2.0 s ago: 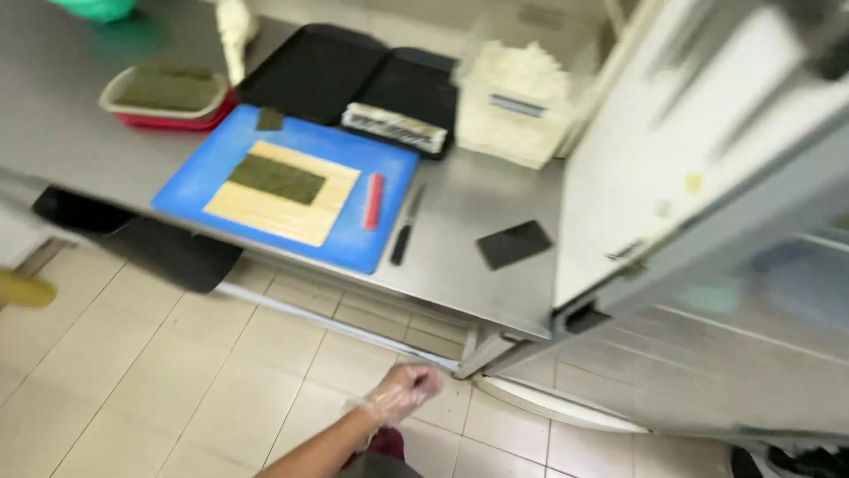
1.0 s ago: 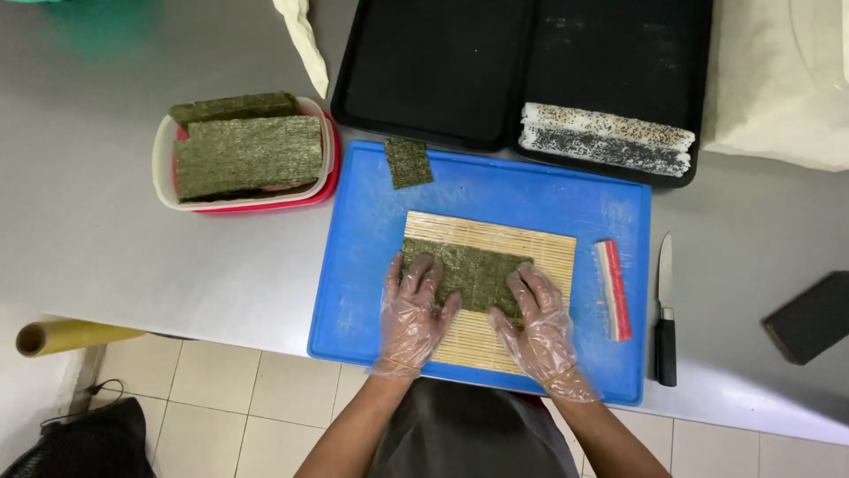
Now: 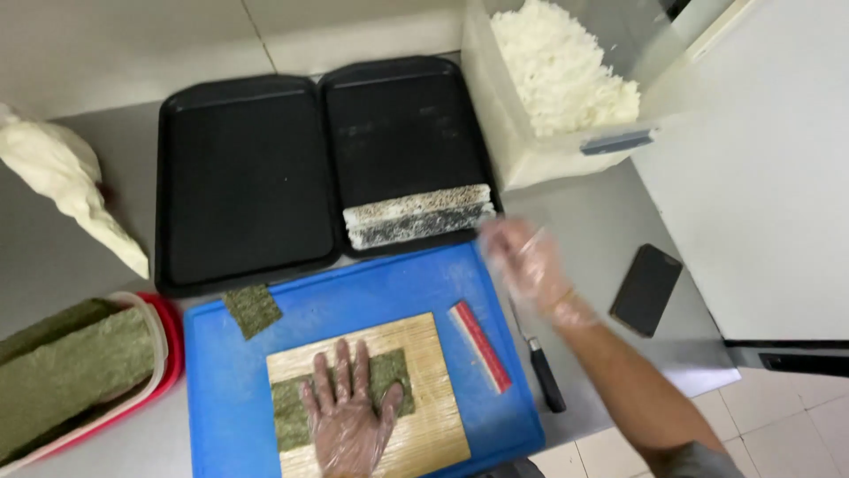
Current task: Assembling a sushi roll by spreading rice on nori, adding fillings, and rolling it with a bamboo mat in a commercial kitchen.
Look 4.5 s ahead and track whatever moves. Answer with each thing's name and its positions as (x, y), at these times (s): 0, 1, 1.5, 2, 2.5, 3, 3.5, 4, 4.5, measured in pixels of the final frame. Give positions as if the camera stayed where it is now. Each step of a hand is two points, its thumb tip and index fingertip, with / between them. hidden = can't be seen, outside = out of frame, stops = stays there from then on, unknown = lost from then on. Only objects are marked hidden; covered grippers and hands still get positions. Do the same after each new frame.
left hand: (398, 387)/(360, 343) (397, 383)/(360, 342) (392, 384)/(359, 342) (380, 393)/(357, 350) (377, 392)/(357, 351) stops
right hand: (494, 247)/(481, 233) (567, 83)/(551, 82) (449, 328)/(439, 310) (411, 401)/(411, 390) (419, 384)/(434, 382) (413, 385)/(434, 379) (411, 373)/(422, 375) (418, 383)/(417, 377) (403, 355)/(427, 356)

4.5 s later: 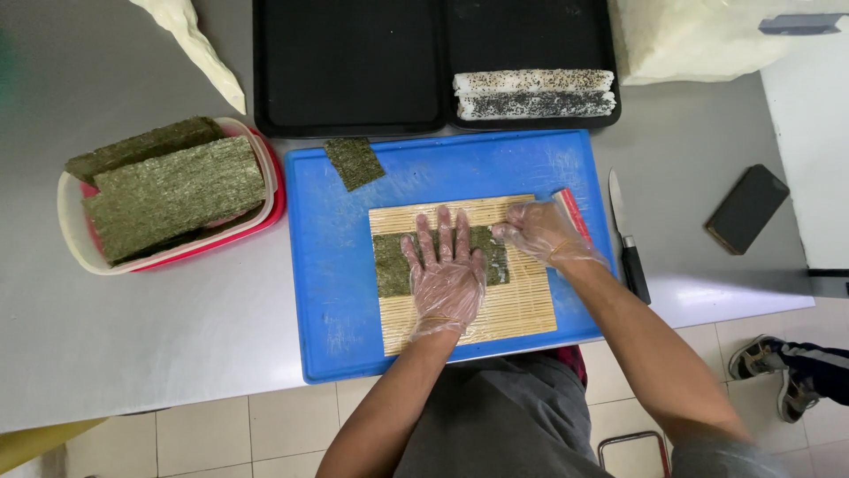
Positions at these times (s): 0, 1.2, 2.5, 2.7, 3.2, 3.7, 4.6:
small nori piece: (354, 162) (354, 162) (354, 162) (348, 154) (355, 160) (391, 161) (522, 250)
left hand: (479, 252)/(460, 215) (477, 253)/(460, 215) (463, 264)/(463, 226) (467, 264)/(464, 231) (467, 258)/(461, 228) (472, 265)/(465, 224) (498, 277)/(493, 229)
right hand: (498, 231)/(522, 235) (500, 274)/(498, 265) (376, 163)/(396, 155) (342, 177)/(374, 136) (360, 152)/(374, 136) (409, 183)/(411, 152) (544, 258)/(544, 270)

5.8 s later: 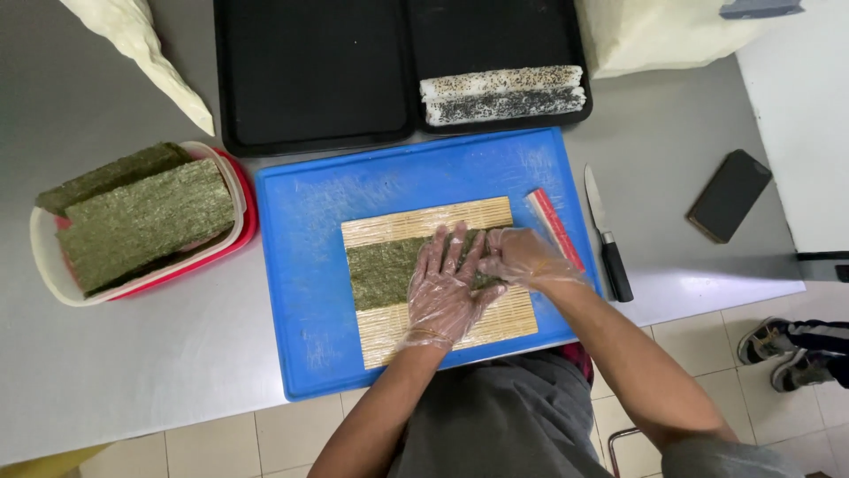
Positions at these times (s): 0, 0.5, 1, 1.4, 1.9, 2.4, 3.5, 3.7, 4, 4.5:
left hand: (505, 290)/(482, 235) (500, 293)/(478, 236) (611, 286)/(630, 224) (501, 283)/(479, 226) (507, 283)/(484, 220) (501, 285)/(472, 223) (496, 274)/(471, 218) (497, 274)/(471, 218) (499, 273)/(473, 219) (504, 270)/(475, 220)
right hand: (484, 267)/(498, 263) (480, 279)/(487, 274) (518, 230)/(514, 234) (488, 272)/(491, 262) outside outside outside outside outside outside

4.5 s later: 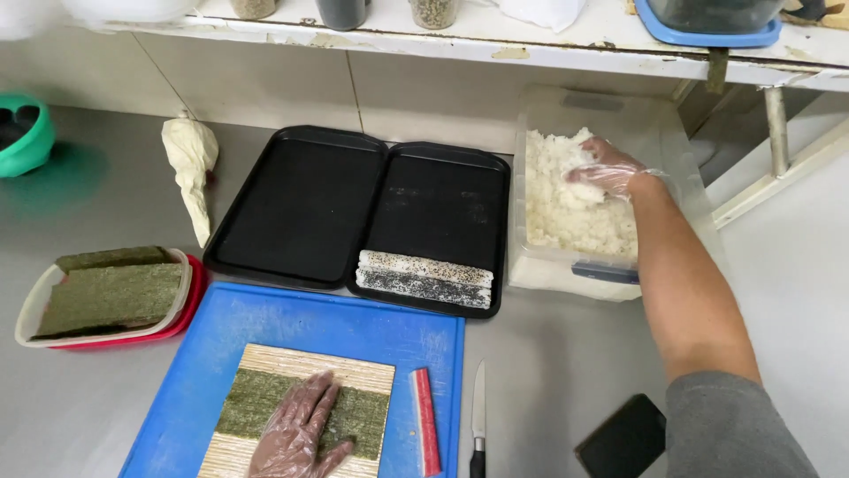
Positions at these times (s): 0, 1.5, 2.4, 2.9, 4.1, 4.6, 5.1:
large handful of white rice: (584, 189) (614, 146) (281, 409) (288, 407) (268, 409) (267, 409) (275, 408)
left hand: (352, 443)/(336, 382) (345, 448)/(331, 388) (244, 393)/(291, 357) (287, 426)/(300, 371) (249, 402)/(247, 379) (253, 373)/(255, 376) (265, 381)/(263, 377)
right hand: (565, 181)/(579, 152) (665, 119)/(623, 120) (260, 421)/(265, 386) (288, 428)/(289, 394) (260, 386)/(260, 387) (261, 386)/(260, 387) (283, 403)/(287, 384)

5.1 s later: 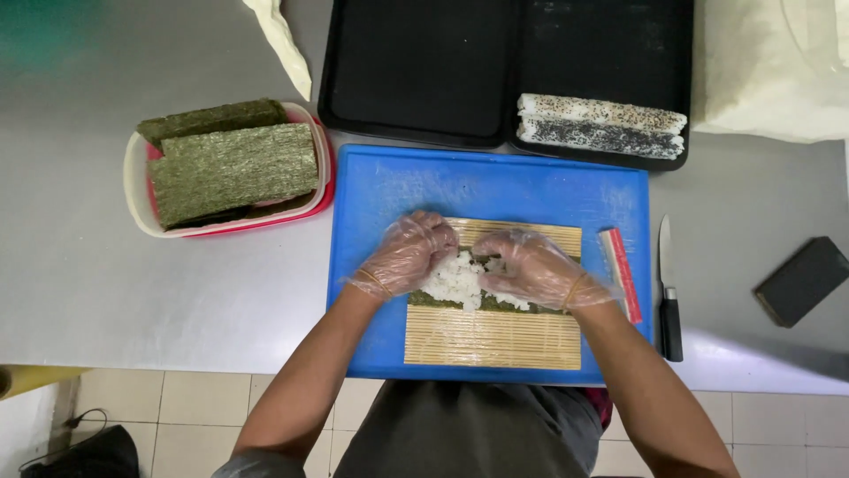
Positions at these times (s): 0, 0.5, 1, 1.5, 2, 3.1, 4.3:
large handful of white rice: (471, 281) (500, 282) (502, 284) (495, 286) (489, 279) (501, 279) (497, 274)
left hand: (453, 256)/(448, 252) (502, 268)/(499, 257) (527, 263)/(521, 264) (547, 267)/(543, 268) (554, 268)/(555, 263) (392, 272)/(412, 247) (506, 322)/(489, 268)
right hand: (480, 276)/(471, 257) (517, 287)/(520, 258) (543, 292)/(541, 266) (559, 281)/(570, 277) (563, 267)/(563, 265) (452, 299)/(438, 277) (529, 331)/(508, 303)

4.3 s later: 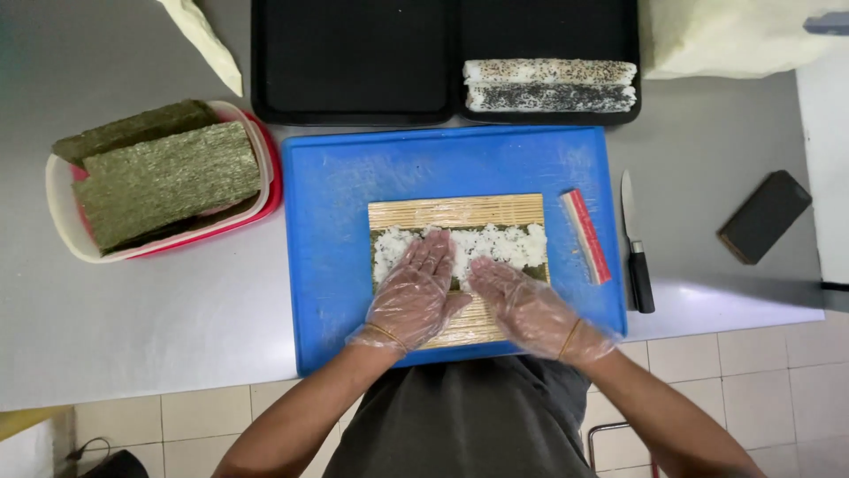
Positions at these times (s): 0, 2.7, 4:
small clump of white rice: hidden outside (516, 268)
left hand: (473, 300)/(452, 248) (427, 301)/(445, 296) (452, 318)/(453, 281)
right hand: (499, 305)/(475, 280) outside (507, 282)/(500, 260)

